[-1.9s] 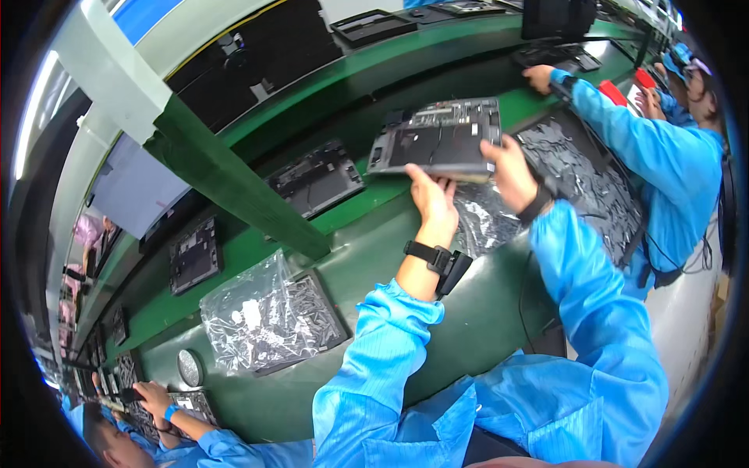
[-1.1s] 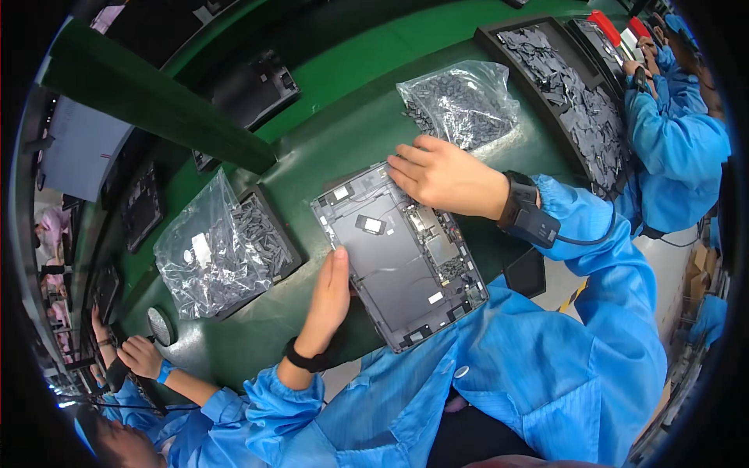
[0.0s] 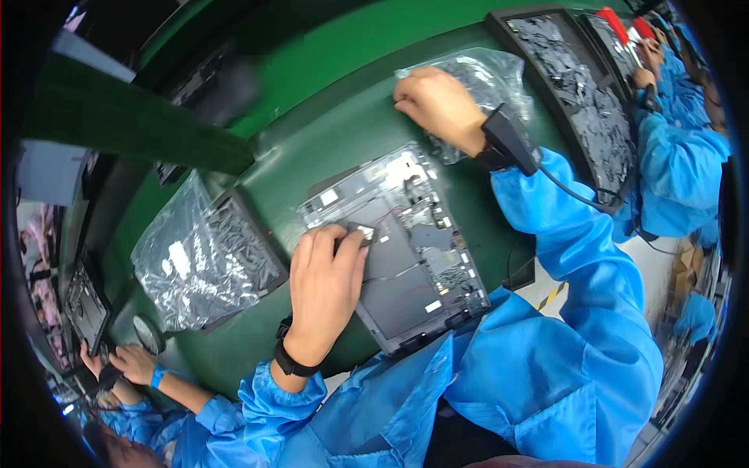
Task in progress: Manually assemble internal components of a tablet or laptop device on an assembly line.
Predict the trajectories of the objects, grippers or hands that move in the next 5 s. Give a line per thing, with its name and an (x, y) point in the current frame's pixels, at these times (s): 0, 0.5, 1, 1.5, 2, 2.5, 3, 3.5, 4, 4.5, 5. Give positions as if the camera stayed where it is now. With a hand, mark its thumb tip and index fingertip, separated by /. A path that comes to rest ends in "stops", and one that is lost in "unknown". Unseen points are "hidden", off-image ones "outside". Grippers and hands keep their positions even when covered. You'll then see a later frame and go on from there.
small dark plastic strip: hidden hidden hidden (247, 233) (346, 220) (364, 218) (364, 217) (362, 217) (361, 217) (367, 215) (387, 216)
left hand: (361, 252)/(359, 238) (250, 249)/(246, 244) (253, 247)/(250, 244) (244, 241)/(241, 231) (334, 223)/(337, 218) (356, 220)/(357, 217) (354, 222)/(355, 218) (353, 221)/(355, 216) (351, 223)/(353, 218) (352, 220)/(358, 213) (373, 222)/(374, 213)
right hand: (401, 104)/(405, 99) (426, 133)/(423, 128) (425, 154)/(423, 144) (422, 150)/(416, 140) (423, 150)/(426, 144) (424, 152)/(431, 147) (427, 156)/(427, 147) (426, 152)/(428, 144) (430, 156)/(432, 146) (419, 185)/(415, 170) (402, 215)/(402, 208)

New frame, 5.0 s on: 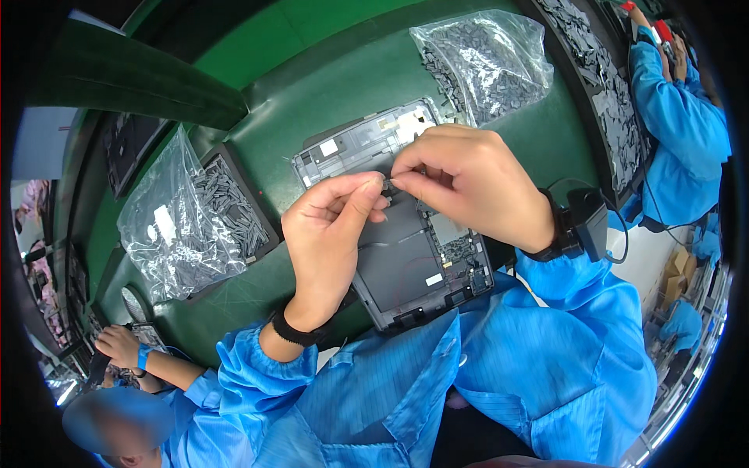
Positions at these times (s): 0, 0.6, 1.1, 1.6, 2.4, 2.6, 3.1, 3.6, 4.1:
flat grey cover plate: (441, 203) (441, 203) (441, 203) (441, 203) (430, 162) (424, 138) (414, 119) stops
small dark plastic strip: (387, 180) (400, 108) hidden hidden hidden hidden hidden hidden hidden
left hand: (371, 186)/(373, 176) (388, 116)/(386, 108) (380, 121)/(378, 113) (386, 117)/(376, 121) (420, 157)/(417, 154) (400, 123)/(399, 126) (381, 112)/(382, 103) (384, 114)/(387, 103) (385, 114)/(389, 104)
right hand: (404, 180)/(405, 171) (422, 116)/(425, 108) (421, 114)/(423, 106) (412, 114)/(416, 105) (464, 191)/(458, 173) (453, 170)/(441, 152) (436, 153)/(426, 139) (431, 151)/(416, 141) (437, 152)/(433, 136)

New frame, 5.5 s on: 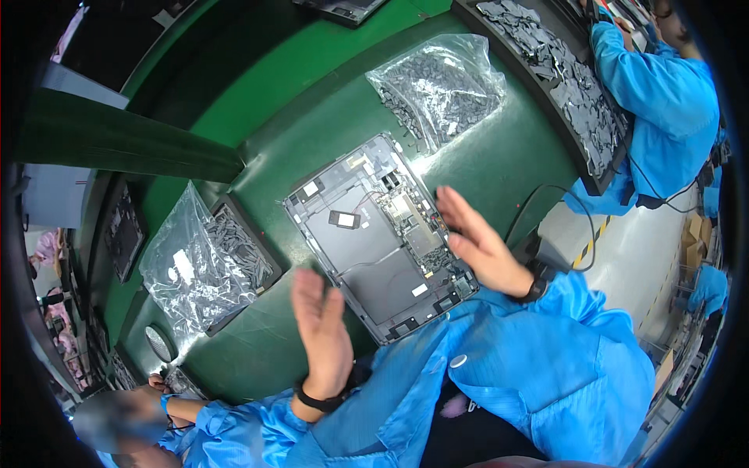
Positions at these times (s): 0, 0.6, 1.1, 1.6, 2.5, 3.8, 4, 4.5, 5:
open grey tablet chassis: (382, 238) (292, 90) (211, 89) (189, 122) stops
open grey tablet chassis: (345, 7) (345, 7) (345, 7) (326, 18) (368, 213) (375, 249) stops
small dark plastic strip: hidden hidden hidden hidden hidden hidden hidden (235, 255) (313, 256)
left hand: (332, 291)/(298, 264) (315, 119)/(314, 106) (303, 171)/(293, 154) (332, 148)/(330, 138) (287, 224)/(318, 206) (239, 262)/(236, 259) (244, 270)/(240, 265) (231, 263)/(228, 257) (298, 258)/(298, 253)
right hand: (448, 241)/(447, 191) (411, 88)/(402, 53) (253, 47)/(255, 46) outside (474, 159)/(463, 133) (419, 170)/(415, 162) (415, 148)/(415, 144) (404, 145)/(398, 138) (385, 157)/(384, 150)

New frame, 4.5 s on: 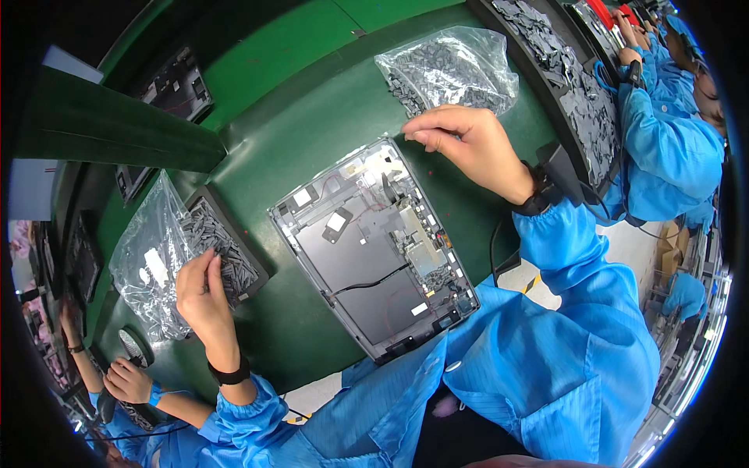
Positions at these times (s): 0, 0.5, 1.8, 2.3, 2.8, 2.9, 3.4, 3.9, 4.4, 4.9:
small dark plastic strip: (215, 252) (308, 258) (339, 254) (336, 236) (372, 208) (377, 165) hidden hidden hidden hidden
left hand: (211, 260)/(207, 254) (292, 261)/(291, 254) (333, 255)/(332, 249) (330, 252)/(328, 232) (356, 222)/(355, 185) (348, 187)/(350, 163) (353, 154)/(349, 147) (352, 158)/(349, 152) stops
right hand: (416, 138)/(409, 130) (392, 148)/(391, 140) (400, 149)/(395, 139) (402, 148)/(395, 134) (393, 217)/(389, 207) (396, 176)/(397, 167) (376, 146)/(379, 136) (381, 150)/(385, 144) stops

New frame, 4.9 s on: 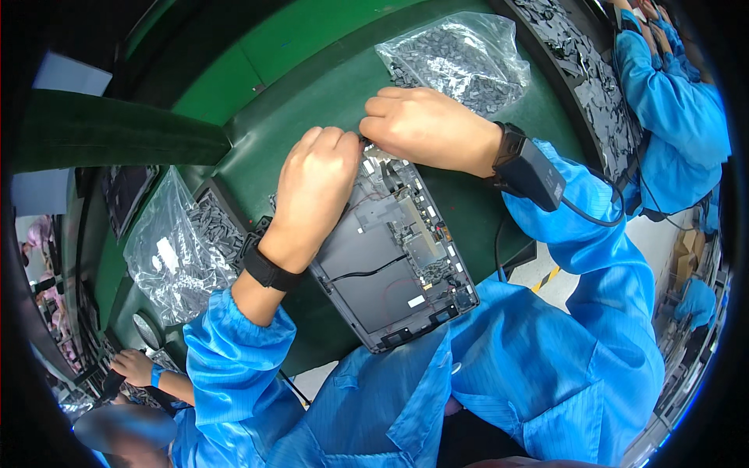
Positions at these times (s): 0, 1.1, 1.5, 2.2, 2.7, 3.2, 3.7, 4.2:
open grey tablet chassis: (376, 243) (376, 243) (376, 243) (376, 243) (376, 243) (376, 243) (381, 247) (315, 22)
flat grey cover plate: (377, 214) (376, 217) (379, 211) (383, 148) (381, 141) (380, 147) hidden hidden
left hand: (354, 151)/(350, 146) (364, 239)/(348, 223) (366, 206)/(362, 201) (353, 150)/(349, 143) (353, 147)/(352, 142) (327, 272)/(304, 234) (346, 279)/(346, 252) (316, 101)/(315, 85)
right hand: (384, 143)/(388, 133) (399, 226)/(394, 199) (424, 217)/(404, 206) (408, 180)/(403, 168) (409, 183)/(411, 173) (423, 195)/(391, 165) (452, 242)/(452, 182) (406, 1)/outside

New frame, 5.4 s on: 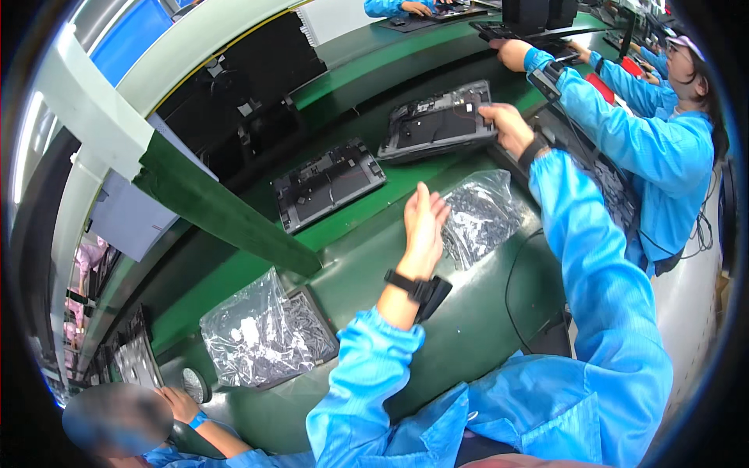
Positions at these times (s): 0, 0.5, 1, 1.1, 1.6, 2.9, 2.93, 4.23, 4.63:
open grey tablet chassis: (439, 121) (422, 298) (419, 334) stops
left hand: (421, 186)/(424, 191) (371, 299)/(382, 291) (377, 342)/(370, 348) (362, 342)/(352, 353) (400, 293)/(391, 290) (310, 337)/(308, 332) (311, 338)/(308, 333) (307, 328)/(304, 325) (337, 320)/(345, 313)
right hand: (477, 111)/(475, 112) (535, 279)/(536, 255) (431, 287)/(417, 275) (433, 298)/(417, 285) (456, 268)/(455, 261) (435, 257)/(436, 252) (430, 260)/(432, 255) (429, 261)/(427, 254) (426, 263)/(418, 249)

